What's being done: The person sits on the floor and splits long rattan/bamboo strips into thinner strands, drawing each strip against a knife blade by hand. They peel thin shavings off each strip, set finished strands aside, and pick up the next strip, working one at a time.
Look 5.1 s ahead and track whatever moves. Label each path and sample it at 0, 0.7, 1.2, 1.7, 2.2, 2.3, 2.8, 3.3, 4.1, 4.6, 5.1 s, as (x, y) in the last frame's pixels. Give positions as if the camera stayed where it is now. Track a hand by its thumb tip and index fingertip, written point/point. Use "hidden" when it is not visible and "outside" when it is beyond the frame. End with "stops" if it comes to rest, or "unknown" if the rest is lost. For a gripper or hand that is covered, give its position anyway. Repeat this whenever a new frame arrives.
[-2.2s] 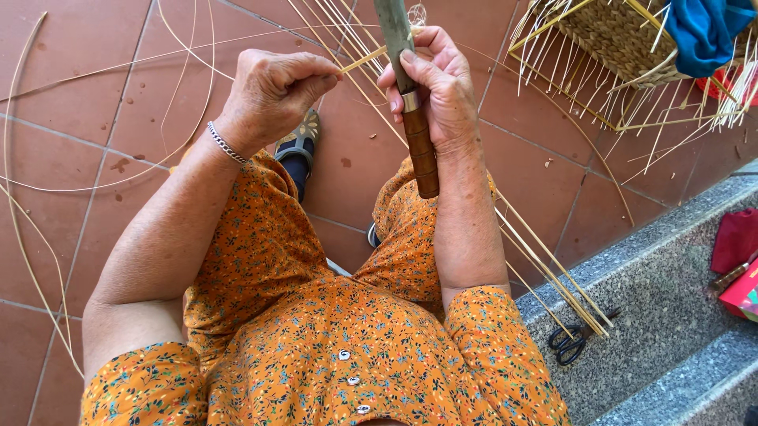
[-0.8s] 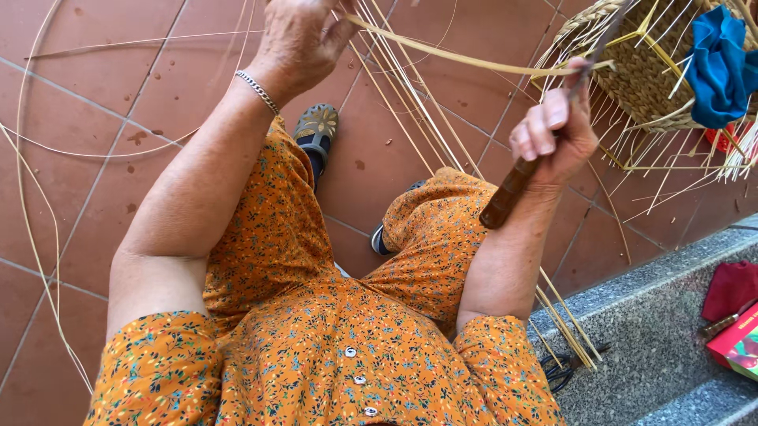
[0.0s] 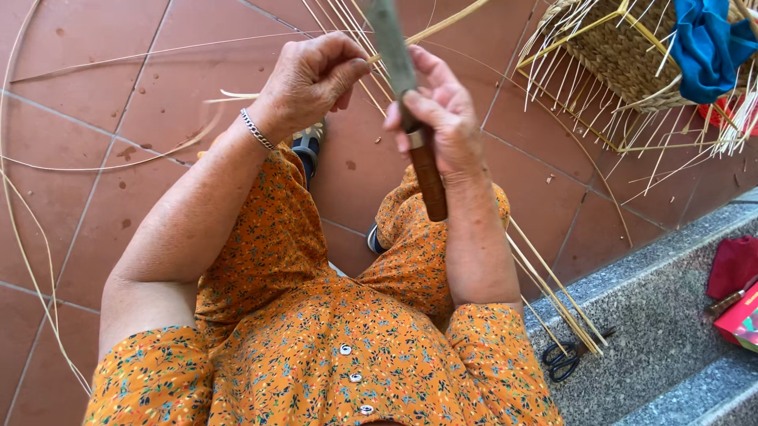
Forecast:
wooden-handled knife: (413, 128) (375, 135) (397, 128) (419, 118) (386, 128) (387, 127) (423, 121) (461, 112) (471, 109) (403, 119) (367, 129)
long pale rattan strip: (374, 58) (377, 78) (352, 88) (357, 83) (350, 91) (351, 91) (355, 87) (365, 80) (364, 69) (334, 74) (332, 88)
left hand: (364, 67)/(362, 71) (344, 93)/(349, 93) (332, 101)/(334, 102) (316, 101)/(321, 96) (333, 104)/(336, 105) (332, 106)/(336, 108) (311, 106)/(313, 107) (286, 104)/(289, 107) (270, 94)/(273, 93) (270, 96)/(275, 96) (317, 99)/(322, 97)
right hand: (415, 92)/(412, 48) (372, 106)/(370, 77) (393, 91)/(396, 74) (417, 77)/(423, 59) (380, 92)/(382, 75) (385, 89)/(387, 76) (425, 78)/(426, 66) (477, 68)/(480, 64) (482, 63)/(482, 46) (403, 80)/(393, 55) (362, 95)/(362, 79)

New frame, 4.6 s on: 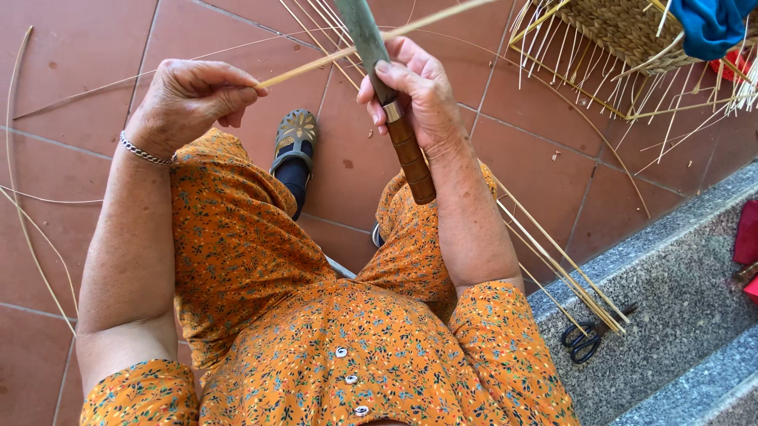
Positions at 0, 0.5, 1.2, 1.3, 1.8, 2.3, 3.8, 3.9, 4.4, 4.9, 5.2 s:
wooden-handled knife: (390, 104) (354, 118) (434, 93) (451, 88) (503, 91) (477, 96) (355, 118) (354, 118) (387, 103) (418, 90) (386, 103)
long pale rattan strip: (314, 65) (314, 80) (341, 74) (341, 70) (353, 71) (251, 46) (345, 42) (349, 46) (336, 71) (341, 63) (334, 69)
left hand: (253, 95)/(258, 94) (300, 93)/(305, 90) (266, 102)/(271, 102) (260, 100)/(265, 101) (219, 101)/(223, 103) (231, 68)/(240, 69) (312, 68)/(319, 60) (315, 74)/(323, 67) (311, 89)/(314, 88) (301, 90)/(301, 90) (307, 90)/(307, 87)
right hand: (384, 62)/(373, 38) (343, 83)/(343, 67) (442, 44)/(445, 39) (453, 42)/(458, 38) (524, 47)/(525, 43) (493, 55)/(490, 29) (341, 85)/(334, 57) (342, 86)/(335, 60) (380, 61)/(385, 41) (416, 44)/(414, 21) (377, 64)/(376, 48)

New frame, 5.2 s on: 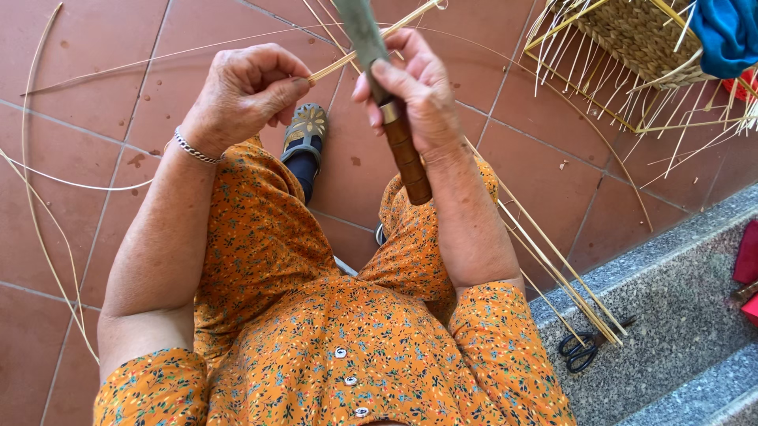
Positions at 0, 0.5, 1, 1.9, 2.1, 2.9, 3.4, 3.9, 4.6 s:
wooden-handled knife: (386, 104) (447, 87) (413, 105) (356, 121) (359, 116) (429, 85) (411, 94) (398, 97) (395, 97)
long pale rattan strip: (334, 66) (347, 62) (319, 39) (359, 55) (362, 53) (348, 59) (339, 65) (336, 69) (336, 71)
left hand: (305, 86)/(306, 84) (276, 91)/(279, 91) (283, 69)/(284, 65) (317, 80)/(324, 81) (319, 82)/(325, 83) (298, 86)/(303, 90) (292, 89)/(298, 91) (300, 92)/(305, 84) (302, 93)/(306, 93)
right hand: (378, 64)/(379, 46) (455, 40)/(460, 22) (415, 59)/(407, 28) (349, 88)/(344, 61) (347, 80)/(345, 61) (430, 34)/(428, 28) (410, 47)/(411, 39) (394, 53)/(401, 42) (392, 54)/(400, 44)

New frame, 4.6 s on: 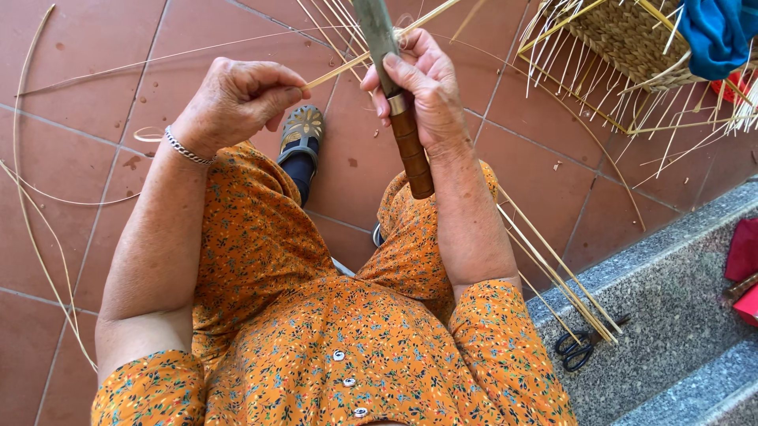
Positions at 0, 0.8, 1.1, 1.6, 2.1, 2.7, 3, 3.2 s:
wooden-handled knife: (394, 98) (349, 114) (383, 98) (444, 78) (346, 113) (449, 76) (421, 85) (397, 89)
long pale rattan strip: (335, 72) (360, 49) (333, 65) (331, 53) (360, 46) (301, 58) (295, 75) (298, 74)
left hand: (301, 94)/(305, 95) (315, 83)/(320, 73) (303, 85)/(305, 83) (248, 75)/(249, 74) (315, 81)/(320, 73) (266, 74)/(272, 73) (272, 81)/(278, 79) (293, 96)/(297, 70)
right hand: (392, 56)/(398, 46) (347, 76)/(354, 65) (381, 54)/(387, 44) (452, 30)/(457, 24) (345, 76)/(350, 63) (459, 28)/(463, 19) (426, 40)/(429, 13) (398, 44)/(407, 18)

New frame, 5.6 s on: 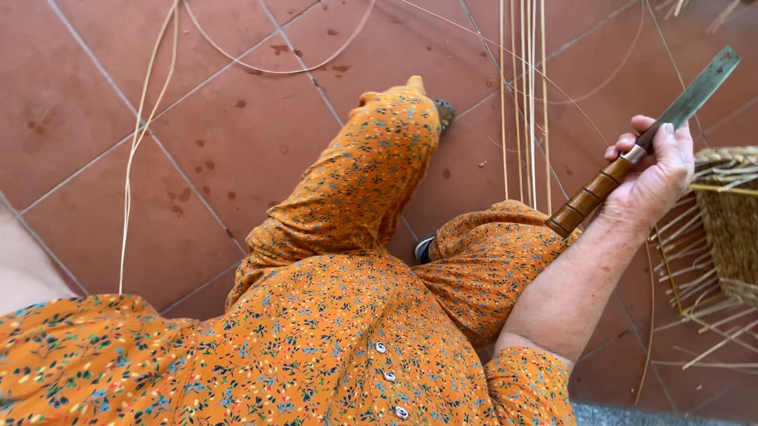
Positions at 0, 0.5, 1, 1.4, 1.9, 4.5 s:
wooden-handled knife: (640, 149) (610, 87) (604, 82) (594, 98) (601, 117) (575, 73)
long pale rattan strip: hidden hidden hidden (109, 71) hidden (154, 159)
long pale rattan strip: (497, 46) (497, 46) (497, 46) (497, 46) (497, 46) outside
right hand: (673, 119)/(676, 99) (633, 48)/(635, 31) (626, 39)/(626, 24) (609, 56)/(611, 39) (617, 77)/(626, 55) (598, 33)/(609, 7)

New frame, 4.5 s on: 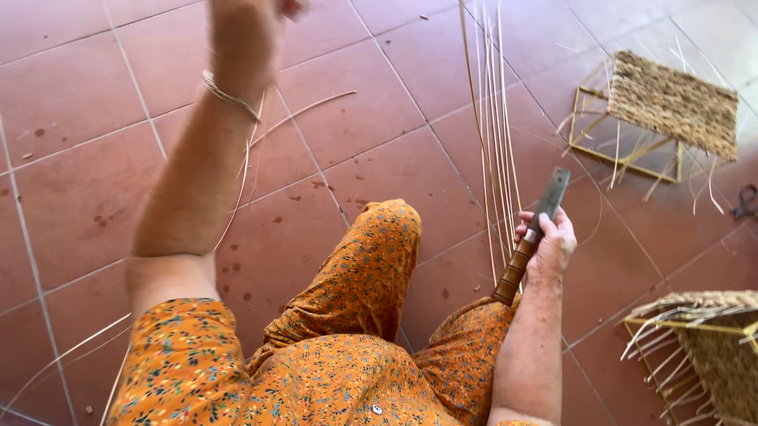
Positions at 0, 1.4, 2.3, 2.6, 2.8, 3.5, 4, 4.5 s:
wooden-handled knife: (532, 234) (377, 250) (503, 218) (557, 253) (569, 271) (458, 234) (378, 237) (386, 268)
long pale rattan strip: (265, 101) (395, 198) (404, 219) (439, 243) (447, 244) (398, 218) (392, 200) (370, 243)
left hand: outside (350, 231)/(358, 231) (302, 272)/(315, 271) (305, 268)/(316, 263) (270, 250)/(278, 246) (256, 218)/(265, 207) (354, 212)/(355, 207) (354, 248)/(353, 243)
right hand: (542, 210)/(547, 196) (376, 233)/(370, 210) (514, 192)/(520, 180) (574, 235)/(573, 210) (592, 256)/(590, 225) (469, 216)/(469, 206) (376, 218)/(374, 200) (389, 250)/(390, 238)

